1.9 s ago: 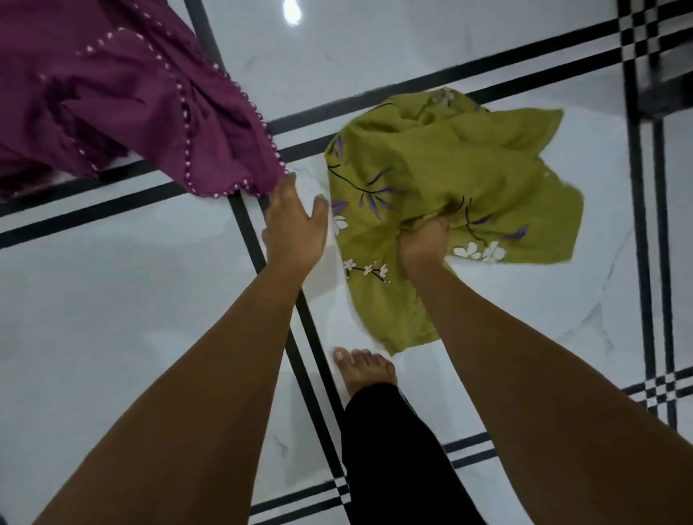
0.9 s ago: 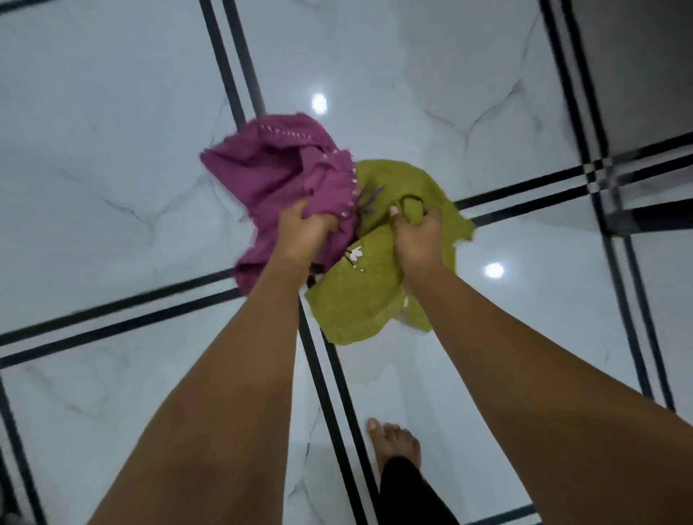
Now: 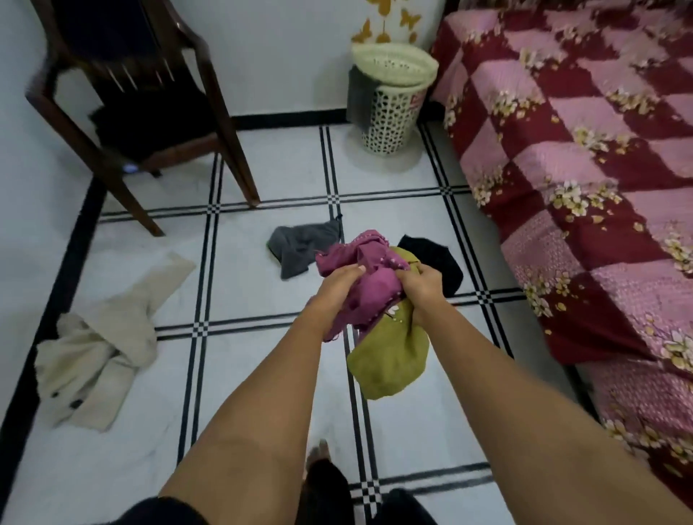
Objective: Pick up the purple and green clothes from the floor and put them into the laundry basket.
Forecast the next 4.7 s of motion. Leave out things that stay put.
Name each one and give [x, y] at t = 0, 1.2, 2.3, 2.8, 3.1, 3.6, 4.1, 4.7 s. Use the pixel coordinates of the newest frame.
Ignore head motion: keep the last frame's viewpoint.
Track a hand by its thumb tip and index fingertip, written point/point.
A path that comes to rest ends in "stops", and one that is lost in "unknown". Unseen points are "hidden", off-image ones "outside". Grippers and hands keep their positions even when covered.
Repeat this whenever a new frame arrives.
olive green floral garment: [390, 344] [395, 84] [380, 83] [358, 130] [355, 140] [349, 98] [388, 34] [399, 49]
purple beaded garment: [364, 277] [389, 60] [372, 80] [352, 131] [351, 143] [346, 110] [384, 34] [384, 83]
round perforated basket lid: [394, 63] [394, 63] [323, 69] [307, 130] [309, 135] [313, 143] stops
left hand: [364, 268]/[366, 265] [379, 41]/[380, 54] [336, 80]/[327, 85] [319, 128]/[311, 134] unknown
right hand: [390, 277]/[391, 272] [403, 50]/[404, 54] [381, 61]/[381, 60] [360, 114]/[359, 112] [356, 122]/[355, 122] [351, 79]/[351, 75] outside [398, 45]/[395, 50]

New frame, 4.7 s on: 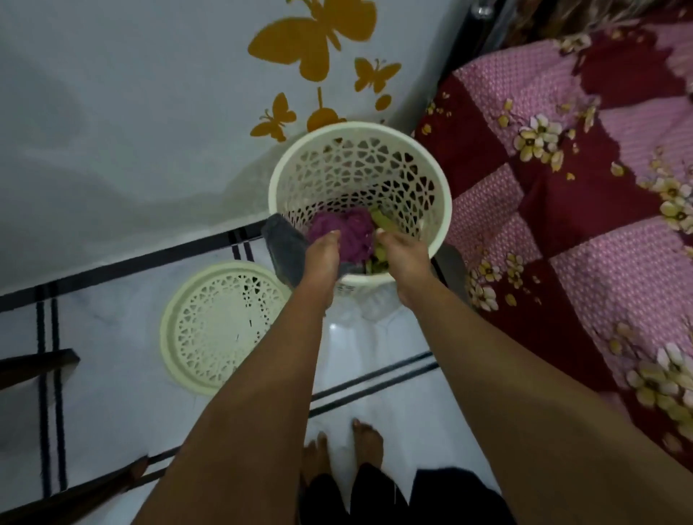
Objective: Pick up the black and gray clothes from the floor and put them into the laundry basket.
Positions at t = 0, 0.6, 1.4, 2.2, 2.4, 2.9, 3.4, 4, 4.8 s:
purple beaded garment: [342, 231] [359, 242] [359, 242] [359, 242] [359, 242] [359, 242] hidden hidden hidden
black garment: [455, 493] [455, 493] [440, 508] [346, 463] [336, 474] outside [465, 463] [415, 144] outside
blue-gray garment: outside outside outside outside outside outside hidden [378, 95] hidden
left hand: [342, 233]/[348, 238] [434, 461]/[434, 457] [391, 510]/[383, 491] [265, 521]/[244, 510] [262, 522]/outside outside/[312, 518] [344, 362]/[451, 455] [410, 22]/[366, 96] unknown
right hand: [378, 233]/[372, 236] [447, 479]/[461, 475] outside [325, 497]/[331, 490] [326, 506]/[332, 498] outside [447, 420]/[485, 407] [395, 78]/[405, 103] unknown

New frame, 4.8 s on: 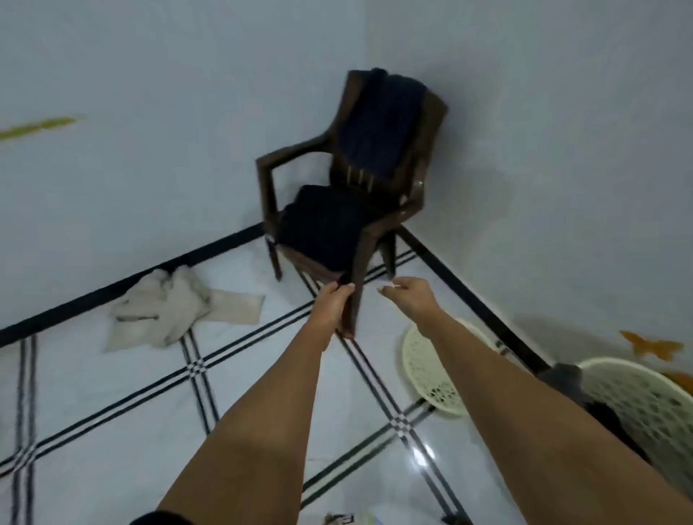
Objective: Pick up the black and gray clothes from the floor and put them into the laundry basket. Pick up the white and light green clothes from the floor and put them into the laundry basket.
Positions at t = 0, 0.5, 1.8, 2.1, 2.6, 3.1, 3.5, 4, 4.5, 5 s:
cream white trousers: [173, 307] [173, 307] [154, 303] [152, 308] [123, 310] outside outside outside outside outside
left hand: [352, 285]/[345, 284] [111, 259]/[111, 268] [130, 316]/[125, 326] [123, 325]/[128, 332] [85, 333]/[94, 336] outside outside outside outside outside
right hand: [376, 287]/[392, 281] [140, 245]/[161, 239] [150, 302]/[178, 287] [136, 325]/[166, 302] [121, 309]/[125, 306] outside outside outside outside outside

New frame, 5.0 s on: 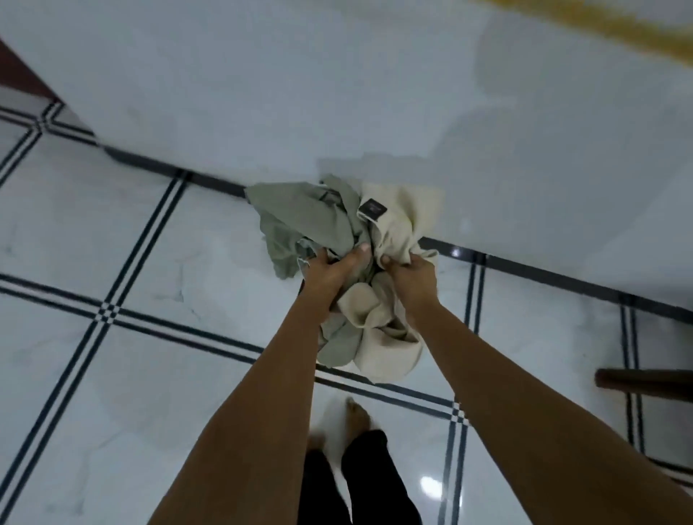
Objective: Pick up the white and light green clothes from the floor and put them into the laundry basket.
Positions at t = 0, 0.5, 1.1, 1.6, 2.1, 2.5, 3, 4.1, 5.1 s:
cream white trousers: [390, 281] outside hidden hidden hidden outside outside outside outside
light gray-green garment: [314, 233] [568, 341] outside outside outside outside outside outside outside
left hand: [374, 245]/[351, 242] outside unknown
right hand: [380, 258]/[383, 258] outside unknown

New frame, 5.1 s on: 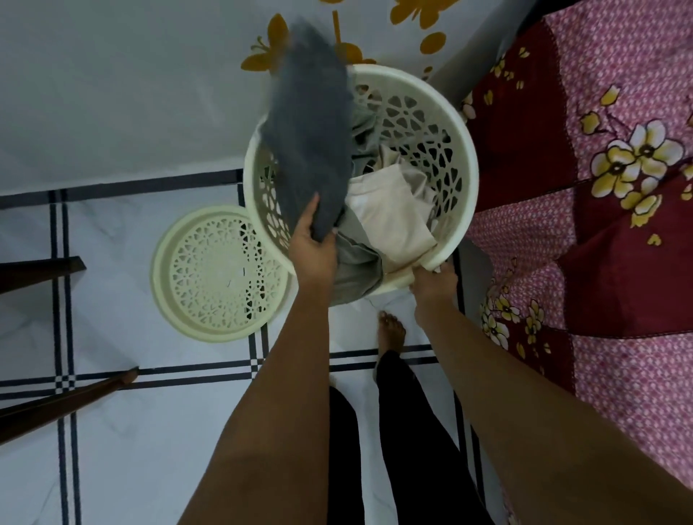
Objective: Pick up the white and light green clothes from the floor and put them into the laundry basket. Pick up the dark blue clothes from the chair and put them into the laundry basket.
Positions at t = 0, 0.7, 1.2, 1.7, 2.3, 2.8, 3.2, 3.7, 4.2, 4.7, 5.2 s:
cream laundry basket: [363, 182] [359, 190] [342, 266] [366, 259] stops
dark gray cloth: [309, 130] [304, 338] stops
left hand: [335, 231]/[317, 197] [306, 299]/[295, 288] [287, 428]/[277, 410] outside outside outside outside outside outside outside outside
right hand: [413, 266]/[424, 255] [398, 306]/[406, 295] [372, 435]/[369, 442] outside outside outside outside outside outside outside outside

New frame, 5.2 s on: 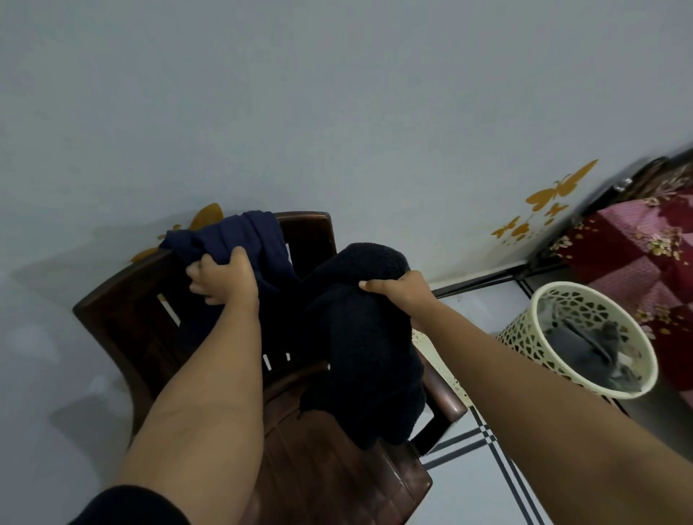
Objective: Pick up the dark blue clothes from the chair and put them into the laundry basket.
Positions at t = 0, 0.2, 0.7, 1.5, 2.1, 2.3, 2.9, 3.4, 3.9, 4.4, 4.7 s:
blue-black towel: [363, 338] [375, 339] [458, 346] outside outside outside [671, 334] [614, 360] [623, 360] [580, 375] [593, 368]
navy blue garment: [233, 265] [237, 267] [355, 267] outside outside outside [609, 306] [561, 331] [561, 327] [523, 341] [533, 334]
left hand: [234, 253]/[217, 256] [244, 258]/[228, 241] [385, 303]/[389, 280] outside outside outside [639, 282]/[620, 281] [592, 321]/[572, 312] [610, 343]/[565, 329] [569, 376]/[538, 344] [581, 369]/[550, 341]
right hand: [358, 282]/[379, 288] [375, 281]/[394, 286] [457, 279]/[465, 283] outside outside outside [662, 288]/[652, 296] [596, 311]/[591, 317] [600, 343]/[582, 318] [557, 363]/[543, 343] [581, 360]/[561, 334]

